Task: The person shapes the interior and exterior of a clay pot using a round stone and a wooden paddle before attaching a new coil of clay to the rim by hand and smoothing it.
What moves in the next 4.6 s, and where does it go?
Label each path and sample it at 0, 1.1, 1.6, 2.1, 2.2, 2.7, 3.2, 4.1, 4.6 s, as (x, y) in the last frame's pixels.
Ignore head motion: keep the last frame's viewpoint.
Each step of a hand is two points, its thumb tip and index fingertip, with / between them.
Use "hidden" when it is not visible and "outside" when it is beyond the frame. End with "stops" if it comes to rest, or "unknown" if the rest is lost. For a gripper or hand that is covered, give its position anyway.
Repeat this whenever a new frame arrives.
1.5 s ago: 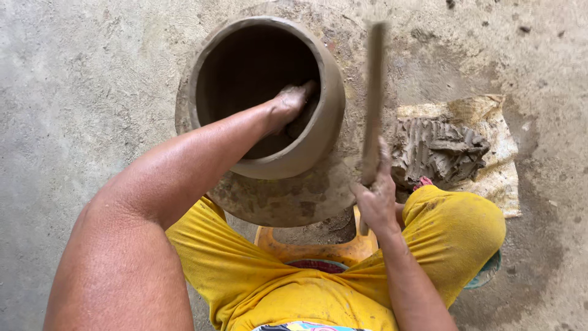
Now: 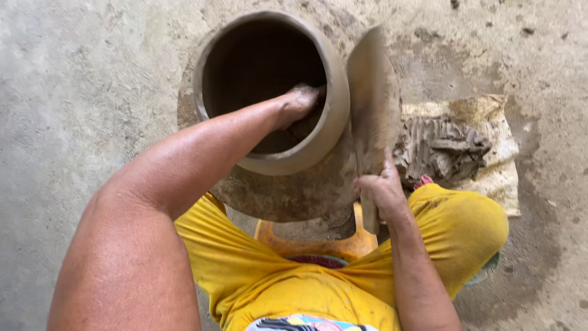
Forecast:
wooden paddle: (369, 115) (357, 125) (391, 113) (357, 130) (359, 127) (366, 119) (362, 120) (361, 115) (395, 113)
round stone: (307, 120) (312, 119) (311, 116) (309, 116) (312, 116) (308, 117) (312, 114) (310, 107) (304, 117)
left hand: (330, 87)/(330, 108) (328, 81)/(334, 98) (327, 83)/(334, 101) (331, 81)/(337, 103) (333, 80)/(339, 102) (335, 85)/(335, 105) (331, 76)/(331, 92) (333, 68)/(334, 93) (328, 79)/(330, 101)
right hand: (359, 188)/(382, 141) (351, 185)/(375, 133) (357, 181)/(382, 141) (335, 190)/(368, 155) (341, 185)/(376, 150) (360, 189)/(380, 141) (359, 186)/(377, 142) (356, 187)/(382, 139) (362, 175)/(380, 151)

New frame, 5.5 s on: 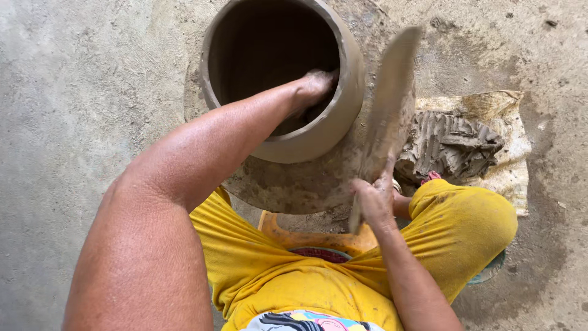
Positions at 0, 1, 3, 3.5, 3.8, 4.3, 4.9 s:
wooden paddle: (386, 120) (399, 182) (511, 255) stops
round stone: (318, 106) outside hidden hidden hidden hidden hidden
clay pot: (283, 78) (268, 82) stops
round pottery turntable: (300, 107) (306, 91) stops
hand-worked clay coil: hidden hidden hidden hidden hidden (496, 175) (451, 111)
left hand: (345, 69)/(343, 92) outside unknown
right hand: (352, 186)/(382, 146) (380, 212)/(384, 190) (467, 185)/(492, 148) (437, 175)/(447, 155) (460, 174)/(463, 178) (495, 167)/(500, 174) (453, 176)/(453, 145)

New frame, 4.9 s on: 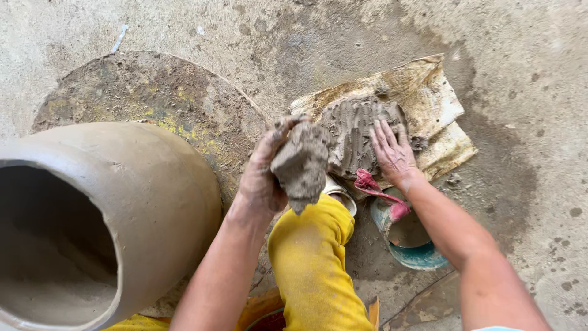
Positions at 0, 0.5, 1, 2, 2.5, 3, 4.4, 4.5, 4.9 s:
hand-worked clay coil: (301, 165) (309, 163) (303, 156) (312, 141) (295, 146) (296, 152) (290, 170) (284, 170) (301, 207)
left hand: (277, 126)/(303, 120) (284, 124)/(321, 118) (266, 117)/(312, 109) (278, 121)/(306, 89) (261, 122)/(295, 100) (259, 131)/(294, 108) (238, 161)/(288, 131) (234, 163)/(283, 137) (244, 206)/(296, 163)
right hand: (384, 159)/(371, 126) (387, 138)/(391, 140) (405, 157)/(411, 149) (311, 139)/(311, 131) (308, 136)/(307, 127) (351, 160)/(350, 153) (373, 118)/(401, 102) (373, 121)/(395, 111) (369, 139)/(382, 133)

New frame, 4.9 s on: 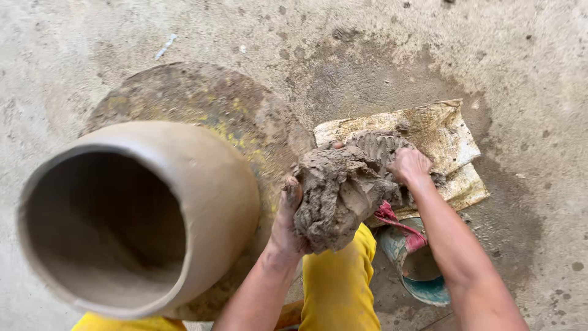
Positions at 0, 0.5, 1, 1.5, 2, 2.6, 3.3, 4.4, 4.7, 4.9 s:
hand-worked clay coil: (335, 196) (361, 231) outside outside outside outside outside outside outside outside
left hand: (286, 186)/(329, 158) (306, 236)/(346, 208) outside outside outside outside outside outside outside outside
right hand: (381, 159)/(393, 155) (377, 301)/(363, 261) outside/(290, 319) outside outside outside outside outside outside/(260, 283) outside/(259, 304)

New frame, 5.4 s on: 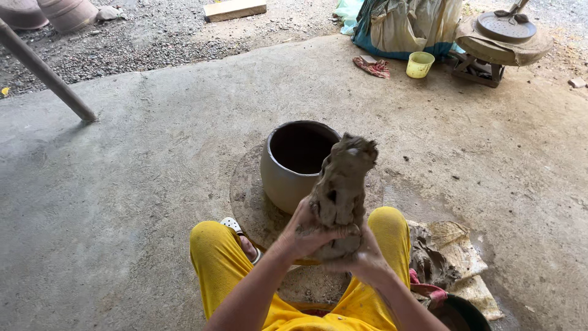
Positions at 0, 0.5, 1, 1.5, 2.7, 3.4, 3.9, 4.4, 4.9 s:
hand-worked clay coil: (342, 197) (332, 188) (358, 224) (352, 196) (379, 182) (386, 188) (386, 189) (367, 210) (351, 212)
left hand: (349, 226)/(339, 185) (349, 230)/(336, 198) (368, 274)/(356, 234) (367, 256)/(348, 209) (369, 251)/(334, 184) (364, 273)/(358, 209) (367, 270)/(350, 205) (349, 261)/(329, 191) (364, 245)/(345, 201)
right hand: (331, 267)/(344, 198) (362, 218)/(368, 153) (363, 228)/(348, 174) (337, 200)/(363, 149) (366, 182)/(390, 145) (371, 190)/(391, 147) (367, 199)/(393, 147) (342, 210)/(381, 145) (331, 208)/(352, 164)

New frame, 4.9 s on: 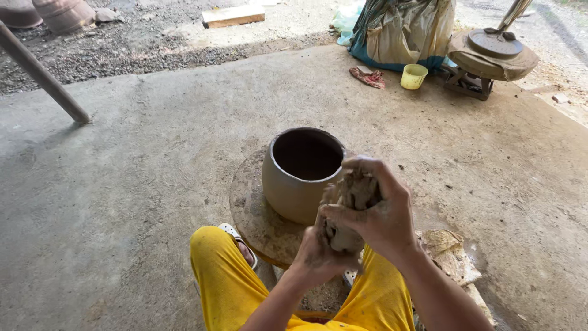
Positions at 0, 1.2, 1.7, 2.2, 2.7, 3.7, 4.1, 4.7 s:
hand-worked clay coil: (349, 211) (379, 207) (384, 197) (361, 202) (368, 218) (390, 185) (408, 174) (373, 167)
left hand: (362, 243)/(343, 201) (373, 273)/(369, 212) (367, 289)/(369, 235) (362, 251)/(318, 190) (363, 264)/(361, 189) (359, 270)/(354, 215) (322, 229)/(331, 193) (304, 201)/(308, 167)
right hand: (330, 207)/(351, 165) (381, 166)/(389, 124) (391, 162)/(399, 117) (341, 180)/(356, 141) (358, 196)/(363, 158) (389, 140)/(405, 114) (455, 129)/(476, 110) (417, 135)/(431, 129)

